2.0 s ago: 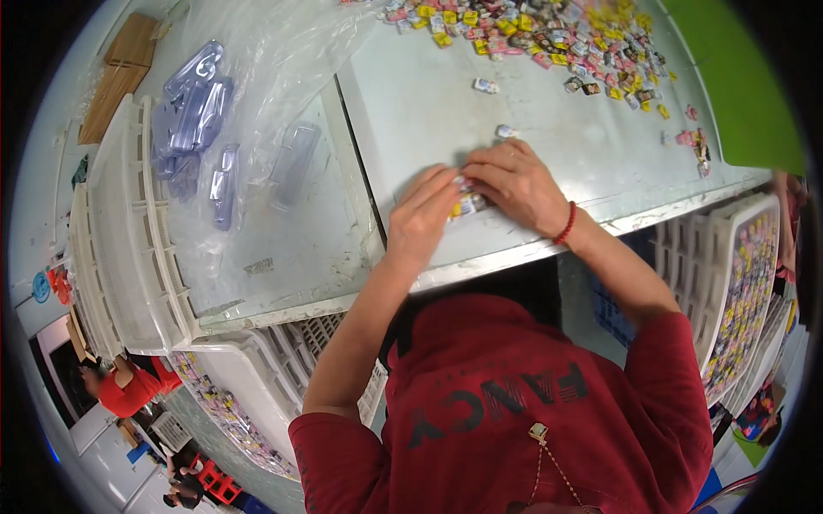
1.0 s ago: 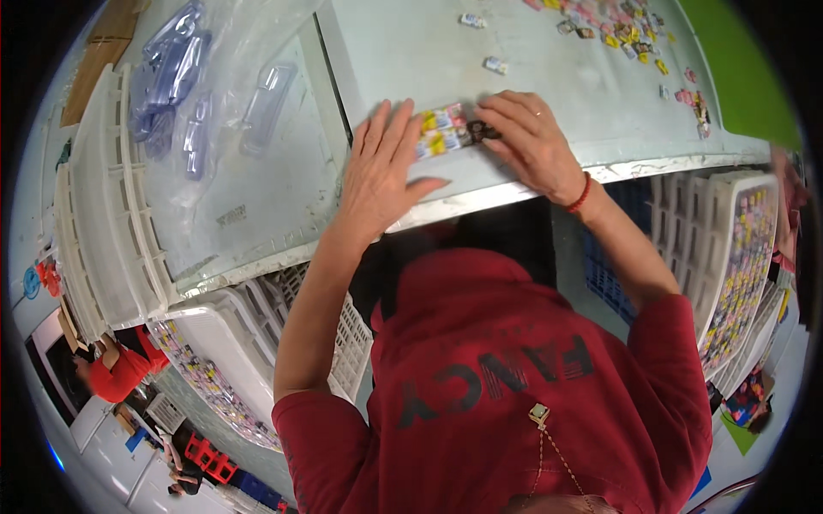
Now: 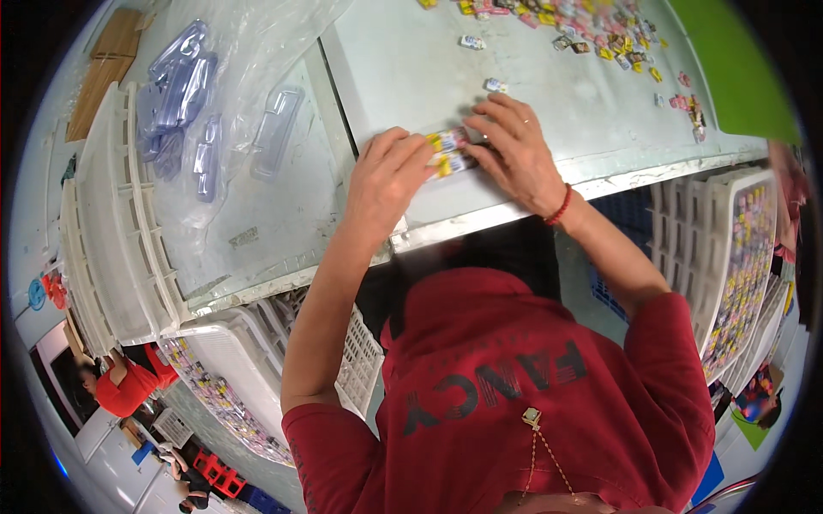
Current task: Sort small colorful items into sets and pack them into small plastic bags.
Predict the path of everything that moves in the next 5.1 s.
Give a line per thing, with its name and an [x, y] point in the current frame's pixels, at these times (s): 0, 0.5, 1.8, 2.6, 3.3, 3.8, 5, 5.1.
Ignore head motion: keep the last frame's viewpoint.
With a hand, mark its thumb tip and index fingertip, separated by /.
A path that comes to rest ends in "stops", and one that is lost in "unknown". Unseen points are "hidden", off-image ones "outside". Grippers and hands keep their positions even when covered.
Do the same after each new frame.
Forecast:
clear plastic tray with two rows of colorful pieces: [445, 154] [443, 142] [379, 173] [287, 209] stops
clear plastic blister tray: [276, 128] [276, 128] [276, 128] [290, 108] [382, 111] [468, 125] stops
left hand: [423, 170]/[424, 143] [408, 160]/[418, 141] [341, 178]/[331, 157] [298, 129]/[294, 127] [351, 124]/[352, 119] [458, 30]/[457, 3] [448, 65]/[440, 47] [447, 65]/[441, 48]
right hand: [473, 149]/[470, 120] [481, 144]/[475, 120] [430, 148]/[420, 126] [382, 166]/[375, 150] [431, 129]/[428, 113] [491, 17]/outside [488, 52]/[479, 36] [493, 53]/[484, 36]

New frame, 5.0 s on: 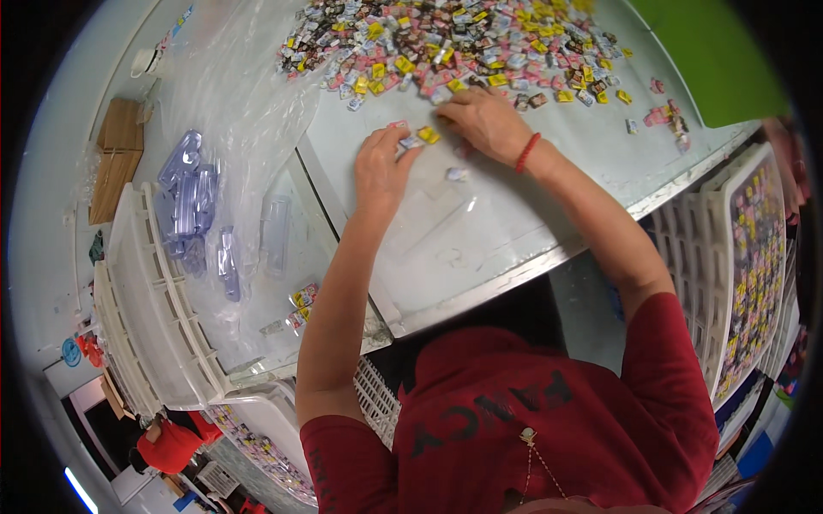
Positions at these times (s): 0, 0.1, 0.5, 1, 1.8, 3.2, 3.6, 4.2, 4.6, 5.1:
clear plastic blister tray: [437, 218] [437, 218] [437, 218] [437, 218] [437, 218] [437, 218] [457, 226] [466, 235] [461, 231] [461, 231]
row of small colorful pieces: [418, 137] [418, 138] [423, 135] [428, 134] stops
small pink piece: [399, 126] [397, 125] [399, 121] [399, 121] hidden [415, 148] [408, 143] stops
left hand: [418, 151]/[406, 135] [416, 151]/[407, 136] [405, 147]/[399, 132] [416, 144]/[406, 137] [431, 141]/[422, 122] [431, 151]/[419, 118] [455, 193]/[461, 171] [447, 190]/[464, 176] [437, 197]/[452, 181] [429, 195]/[433, 176]
right hand: [452, 128]/[441, 112] [457, 127]/[446, 111] [478, 143]/[468, 128] [470, 145]/[464, 133] [475, 120]/[478, 110] [473, 132]/[462, 111] [557, 137]/[553, 120] [498, 141]/[502, 121] [493, 128]/[495, 110] [489, 91]/[492, 84]

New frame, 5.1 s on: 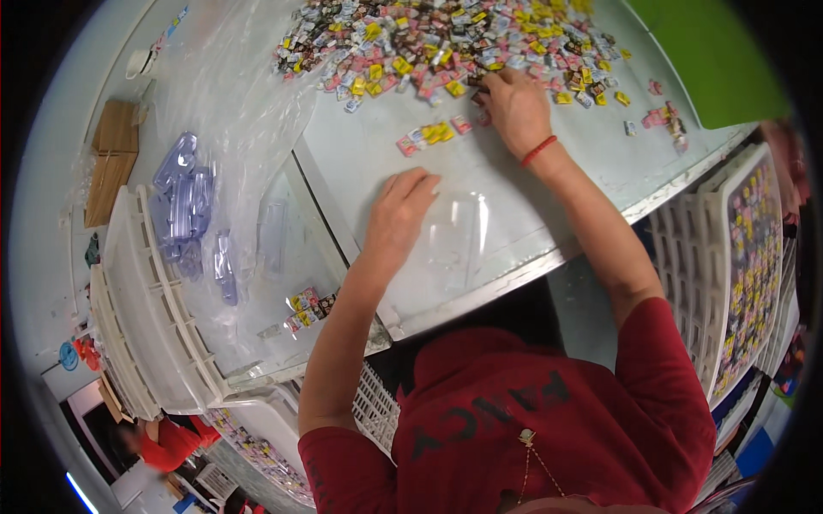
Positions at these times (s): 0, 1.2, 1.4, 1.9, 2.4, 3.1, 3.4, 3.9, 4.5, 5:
small white and blue piece: hidden hidden [387, 149] [387, 149] [387, 149] [388, 152] [390, 152] [386, 155] [344, 143] [344, 143]
left hand: [427, 197]/[432, 178] [443, 136]/[437, 109] [464, 131]/[462, 107] [471, 108]/[478, 91] [481, 114]/[482, 101] [412, 172]/[388, 135] [408, 160]/[391, 127] [392, 168]/[382, 138] [406, 151]/[395, 125] [419, 148]/[414, 121]
right hand: [488, 92]/[491, 85] [504, 161]/[502, 146] [501, 160]/[497, 140] [518, 126]/[515, 107] [519, 147]/[517, 129] [501, 138]/[497, 115] [483, 132]/[473, 103] stops

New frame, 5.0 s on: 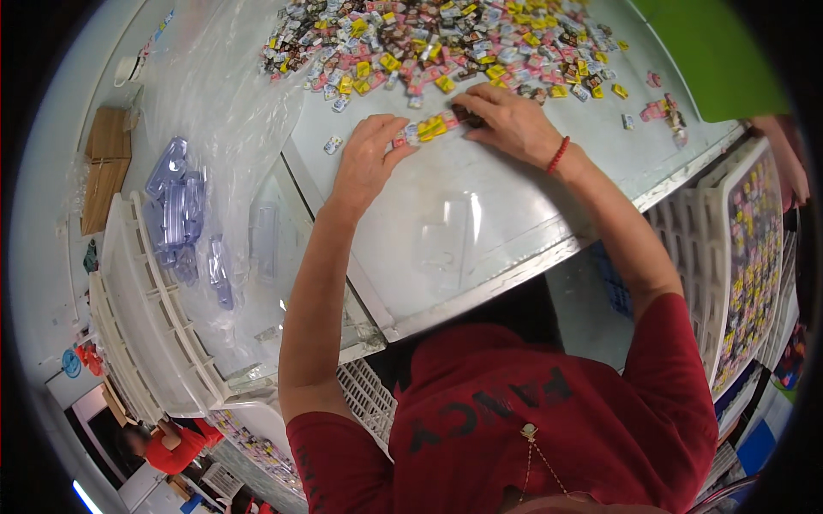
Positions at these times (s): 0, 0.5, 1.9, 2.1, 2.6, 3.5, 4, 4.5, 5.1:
row of small colorful pieces: [431, 127] [433, 126] [434, 129] [433, 122] [429, 178] [446, 246] [437, 243] [433, 234] [437, 232]
left hand: [408, 147]/[403, 119] [419, 147]/[412, 119] [419, 149]/[412, 123] [420, 141]/[416, 118] [419, 198]/[413, 175] [447, 263]/[433, 251] [435, 258]/[424, 242] [435, 249]/[421, 230] [440, 252]/[428, 212]
right hand: [470, 131]/[457, 99] [462, 126]/[451, 95] [460, 131]/[445, 107] [458, 125]/[443, 106] [457, 167]/[440, 149] [458, 222]/[439, 214] [455, 224]/[443, 213] [467, 234]/[453, 210] [451, 262]/[434, 204]

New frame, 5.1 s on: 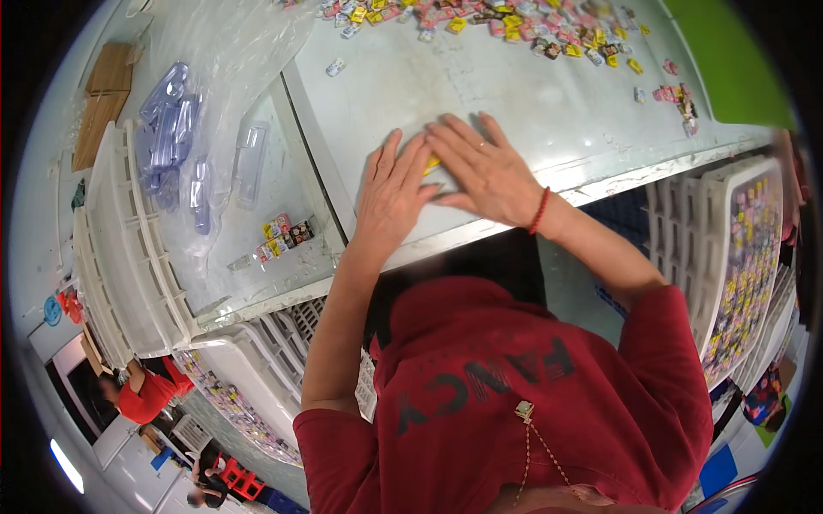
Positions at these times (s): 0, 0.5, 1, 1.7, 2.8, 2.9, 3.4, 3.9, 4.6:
small pink piece: hidden [394, 201] [399, 201] [395, 212] [449, 208] [477, 183] [484, 138] [523, 123] hidden
left hand: [432, 190]/[425, 145] [424, 200]/[391, 148] [401, 210]/[390, 199] [415, 215]/[399, 197] [452, 229]/[435, 198] [460, 217]/[448, 179] [450, 186]/[455, 158] [451, 173]/[454, 155] [452, 166]/[453, 148]
right hand: [443, 200]/[433, 135] [453, 210]/[440, 146] [455, 188]/[453, 135] [465, 204]/[457, 178] [450, 218]/[443, 199] [473, 199]/[469, 177] [485, 145]/[486, 131] [527, 123]/[524, 106] [481, 158]/[476, 144]

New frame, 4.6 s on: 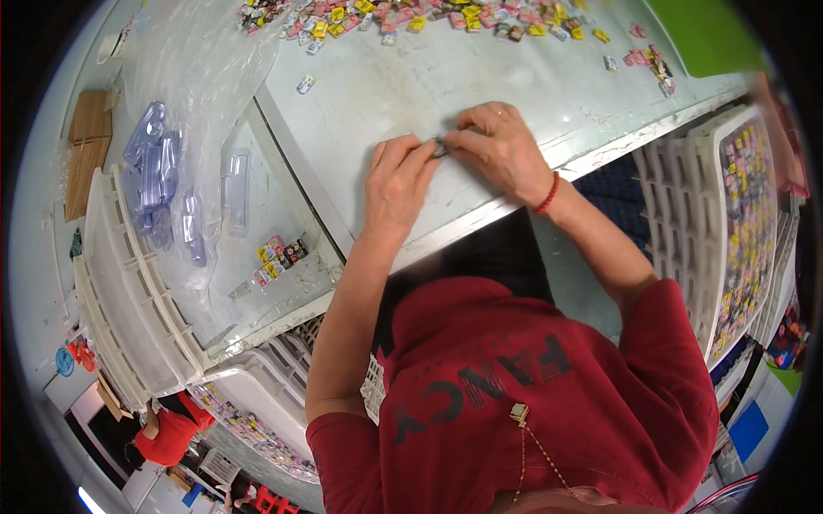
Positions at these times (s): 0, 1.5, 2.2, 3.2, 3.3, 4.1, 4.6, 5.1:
clear plastic blister tray: [414, 155] [412, 160] [412, 163] [405, 171] [404, 170] [416, 173] stops
small pink piece: hidden hidden [500, 114] hidden hidden [451, 155] stops
left hand: [433, 164]/[431, 146] [444, 191]/[433, 150] [440, 190]/[437, 154] [443, 195]/[441, 157] [442, 195]/[440, 157] [405, 77]/[402, 49] [409, 94]/[404, 56] [401, 102]/[400, 84]
right hand: [461, 151]/[452, 138] [484, 147]/[473, 123] [511, 127]/[510, 109] [456, 157]/[451, 144] [454, 160]/[447, 145] [453, 49]/[453, 19] [467, 77]/[464, 38] [464, 81]/[458, 58]

